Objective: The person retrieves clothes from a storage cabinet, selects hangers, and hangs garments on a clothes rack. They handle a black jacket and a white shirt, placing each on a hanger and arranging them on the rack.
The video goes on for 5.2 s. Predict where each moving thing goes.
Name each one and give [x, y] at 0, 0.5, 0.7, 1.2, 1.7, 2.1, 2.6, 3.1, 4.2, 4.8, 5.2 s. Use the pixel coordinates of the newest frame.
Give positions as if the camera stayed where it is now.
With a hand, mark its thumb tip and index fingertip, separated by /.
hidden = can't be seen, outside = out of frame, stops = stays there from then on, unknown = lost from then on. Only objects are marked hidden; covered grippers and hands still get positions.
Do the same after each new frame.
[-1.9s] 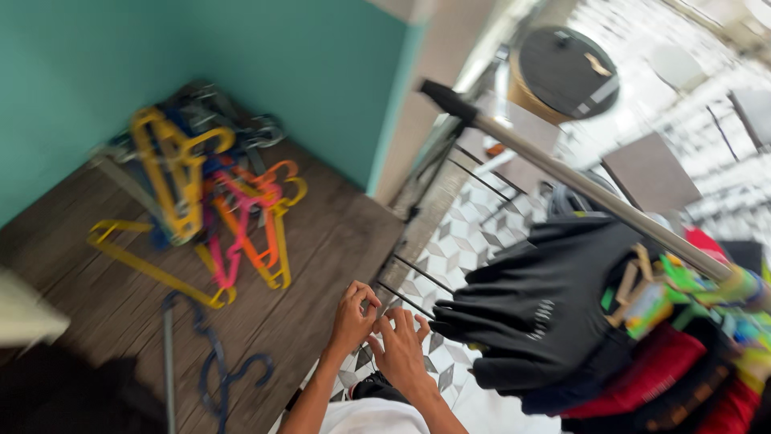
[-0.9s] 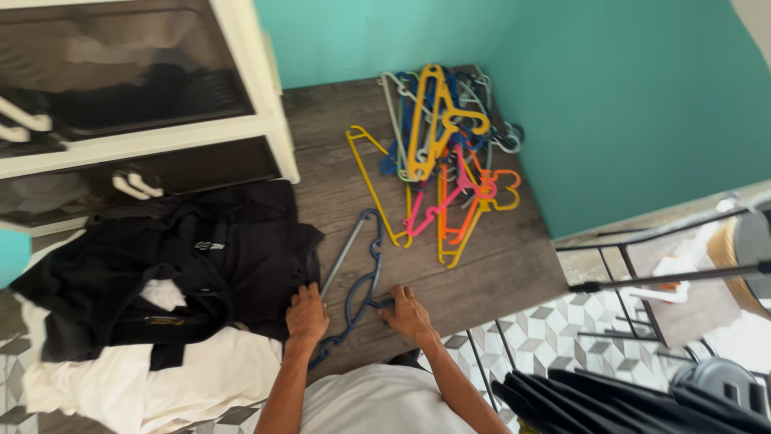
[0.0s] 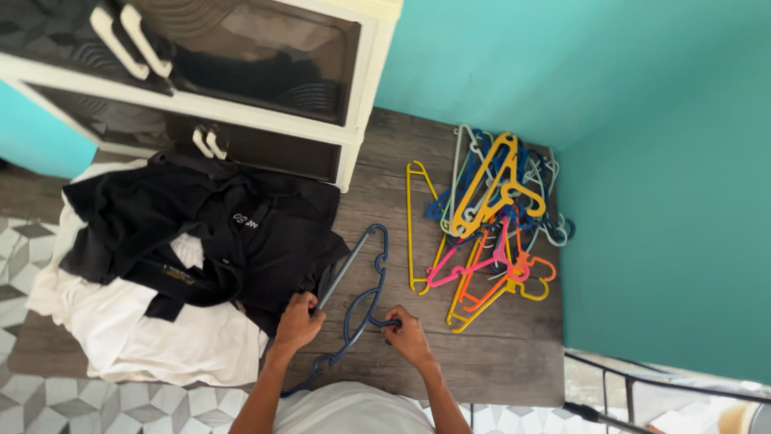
dark blue plastic hanger: [347, 307] [344, 280] [340, 273] [324, 268] [323, 267] [353, 272] [421, 255] [375, 262] stops
left smoked cabinet door: [60, 34] [60, 34] [60, 34] [60, 34] [60, 34] [60, 34] [60, 34] [60, 34] outside outside outside
right smoked cabinet door: [253, 54] [253, 54] [253, 54] [253, 54] [253, 54] [253, 54] [253, 54] [253, 54] [225, 64] [254, 114] [306, 152]
left hand: [321, 313]/[315, 302] [321, 287]/[325, 293] [313, 280]/[318, 287] [299, 274]/[303, 281] [299, 276]/[305, 283] [309, 290]/[311, 281] [283, 281]/[285, 278] [243, 242]/[245, 238] [91, 85]/[71, 77] outside [98, 99]/[88, 97]
right hand: [385, 329]/[389, 320] [400, 297]/[394, 294] [394, 292]/[388, 291] [382, 284]/[379, 281] [340, 300]/[333, 293] [370, 295]/[365, 295] [437, 263]/[434, 264] [384, 255]/[393, 255] [140, 102]/[152, 91] [207, 186]/[238, 183] [312, 252]/[334, 266]

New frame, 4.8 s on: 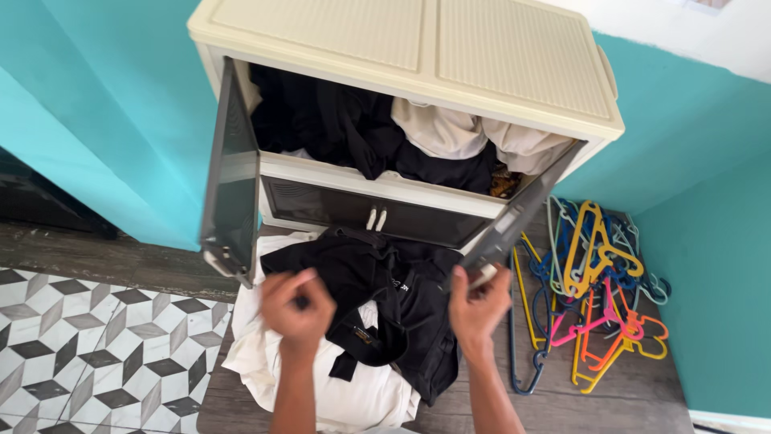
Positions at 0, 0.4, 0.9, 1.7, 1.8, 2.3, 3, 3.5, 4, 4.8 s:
right smoked cabinet door: [520, 215] [554, 240] [579, 240] stops
plain black garment: [349, 127] [349, 127] [348, 115] [365, 133] [363, 137] [329, 196] [302, 223] stops
white shirt with yellow trim: [436, 128] [436, 128] [436, 128] [427, 130] [425, 137] [411, 205] [363, 277] [416, 266] stops
cream garment: [524, 147] [524, 147] [524, 147] [524, 147] [524, 147] [514, 181] [477, 271] [482, 248] stops
dark navy garment: [446, 169] [446, 169] [446, 169] [446, 169] [446, 169] [437, 167] [427, 164] [433, 177] [412, 276] [449, 290]
black and orange batik shirt: [504, 183] [504, 183] [504, 183] [504, 183] [504, 183] [504, 183] [504, 183] [504, 183] [432, 150] [444, 201]
left hand: [305, 268]/[304, 268] [371, 205]/[370, 204] [381, 162]/[348, 141] [367, 180]/[367, 167] [364, 197]/[365, 183] [381, 289]/[359, 271] [387, 184]/[371, 163] [389, 213]/[384, 202] [375, 333]/[375, 313] [370, 210]/[392, 205]
right hand: [458, 268]/[480, 264] [547, 320]/[580, 333] [421, 203]/[443, 182] [423, 160]/[437, 118] [422, 170]/[437, 134] [399, 257]/[413, 238] [408, 267]/[419, 254] [434, 180]/[489, 150] [457, 162]/[503, 138] [410, 279]/[431, 254]

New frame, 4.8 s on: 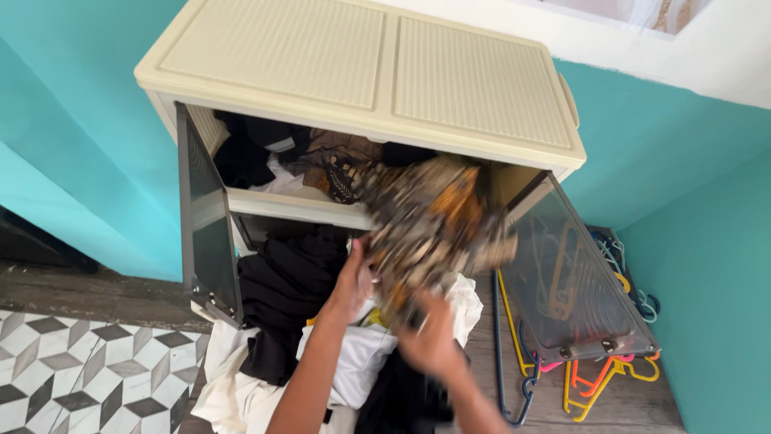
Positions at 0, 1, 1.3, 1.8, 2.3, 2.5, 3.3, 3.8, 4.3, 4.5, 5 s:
black and orange batik shirt: [428, 235] [351, 309] [350, 305] [345, 306] [317, 275] [317, 260] [295, 250] stops
plain black garment: [407, 154] [402, 164] [415, 165] [423, 188] [370, 301] [362, 334] [382, 339] [383, 337] [392, 361] [385, 373] [365, 403]
olive green garment: hidden [468, 172] [477, 170] [487, 188] [450, 298] [433, 327] [441, 343] stops
purple and tan patterned shirt: [337, 151] [337, 151] [337, 151] [337, 151] [337, 151] [337, 151] [344, 162] [345, 163] [412, 247] [415, 297] [390, 310]
left hand: [353, 244]/[378, 237] [346, 355]/[328, 353] [347, 355]/[328, 355] [345, 352]/[324, 350] [349, 349]/[316, 329] [333, 347]/[306, 313] [366, 347]/[349, 312] [366, 348]/[347, 314] [362, 343]/[342, 310] [348, 348]/[344, 314] [343, 349]/[330, 307]
right hand: [395, 317]/[416, 290] [391, 151]/[442, 129] [415, 158]/[437, 132] [431, 218]/[456, 203] [397, 387]/[422, 346] [387, 427]/[396, 356] [364, 188]/[402, 141] [380, 179]/[394, 142] [472, 322]/[495, 286] [484, 387]/[512, 328] [428, 409]/[473, 302]

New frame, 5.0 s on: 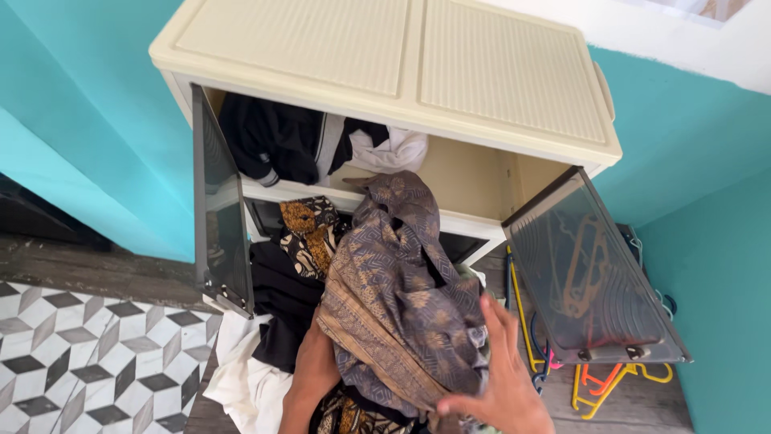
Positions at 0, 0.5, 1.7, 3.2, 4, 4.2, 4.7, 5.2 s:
purple and tan patterned shirt: [398, 301] [380, 293] [462, 370] stops
plain white shirt: [389, 151] [389, 151] [376, 157] [388, 278] [378, 275] [386, 276] [391, 290] [386, 279]
black T-shirt with white print: [359, 135] [359, 135] [372, 136] [430, 311] [418, 313] [439, 308] stops
black jacket with gray trim: [281, 140] [281, 140] [281, 140] [281, 140] [281, 140] [281, 140] [320, 152] [327, 157]
left hand: [348, 338]/[335, 295] [341, 337]/[322, 301] [342, 335]/[325, 307] [315, 322]/[313, 294] [359, 337]/[354, 292] [373, 388]/[380, 350] [396, 169]/[360, 131] [364, 175]/[349, 141]
right hand: [435, 403]/[485, 295] [379, 279]/[388, 243] [384, 155]/[391, 138] [355, 395]/[365, 377] [405, 363]/[415, 327] [376, 387]/[389, 319] [376, 379]/[385, 325] [373, 373]/[382, 322]

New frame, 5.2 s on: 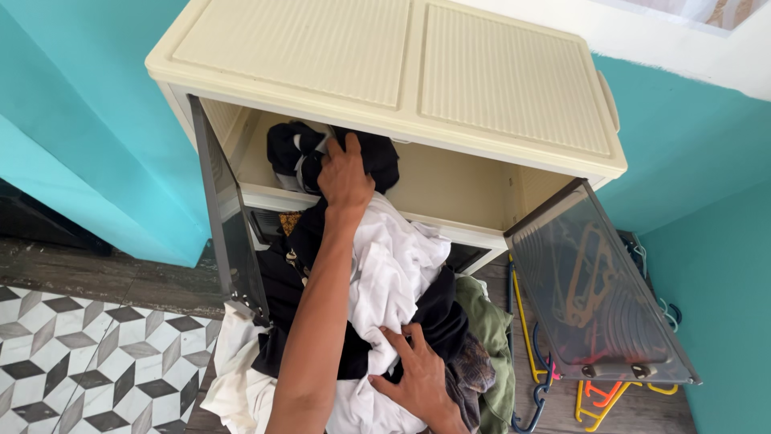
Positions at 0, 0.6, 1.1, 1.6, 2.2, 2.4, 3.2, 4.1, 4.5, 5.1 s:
left smoked cabinet door: [229, 215] [229, 215] [229, 215] [229, 215] [229, 215] [229, 215] [212, 207] [277, 173] [270, 173] [278, 178]
right smoked cabinet door: [593, 287] [593, 287] [593, 287] [593, 287] [593, 287] [593, 287] [581, 277] [499, 226] [479, 211] [473, 189]
plain white shirt: [388, 283] [372, 400] [366, 392] stops
black jacket with gray trim: [331, 159] [385, 244] [395, 293] [377, 295] [373, 307] [371, 305] [372, 317] [372, 317] [372, 317] [359, 315]
left hand: [368, 177]/[354, 143] [375, 310]/[372, 294] [360, 343]/[350, 318] [327, 330]/[330, 293] [331, 340]/[320, 301] [329, 342]/[322, 312] [262, 317]/[239, 314] [362, 283]/[351, 248] [338, 310]/[362, 275] [316, 309]/[336, 274]
right hand: [373, 378]/[383, 326] [367, 358]/[386, 321] [379, 347]/[394, 324] [372, 361]/[390, 319] [350, 277]/[364, 222] [344, 260]/[367, 239] [644, 370]/[667, 364] [413, 286]/[442, 282] [389, 248]/[419, 248] [376, 203]/[395, 203]

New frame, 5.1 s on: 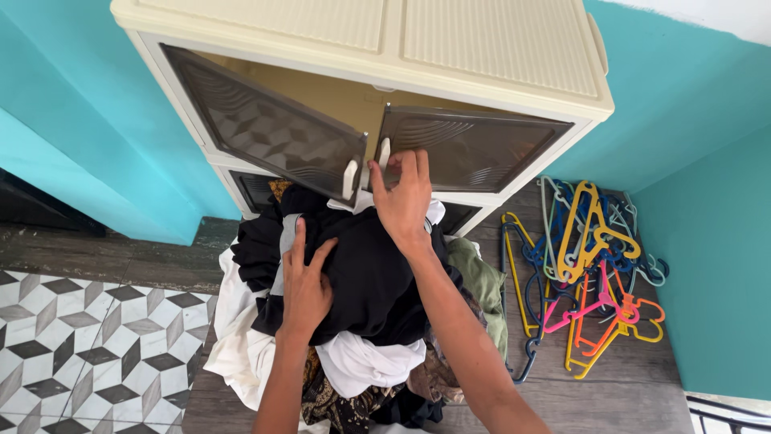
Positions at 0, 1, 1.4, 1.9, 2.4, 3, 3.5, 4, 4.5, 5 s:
right smoked cabinet door: [470, 149] [445, 151] stops
black jacket with gray trim: [359, 275] [383, 279] [399, 291] [421, 307] [473, 345] [522, 328] [591, 343] [574, 345] [551, 340] [576, 331]
left hand: [316, 276]/[335, 240] [333, 273]/[328, 244] [391, 321]/[357, 273] [388, 348]/[391, 321] [529, 404]/[519, 407] outside [550, 381]/[572, 336] [539, 361]/[540, 340] [522, 334]/[520, 331] [532, 315]/[522, 284]
right hand: [372, 164]/[391, 163] [422, 264]/[430, 238] [441, 312]/[446, 281] [457, 334]/[467, 296] [457, 379]/[461, 326] [553, 367]/[523, 340] [604, 341]/[572, 318] [618, 349]/[581, 328] [592, 343]/[565, 332] [591, 341]/[582, 323]

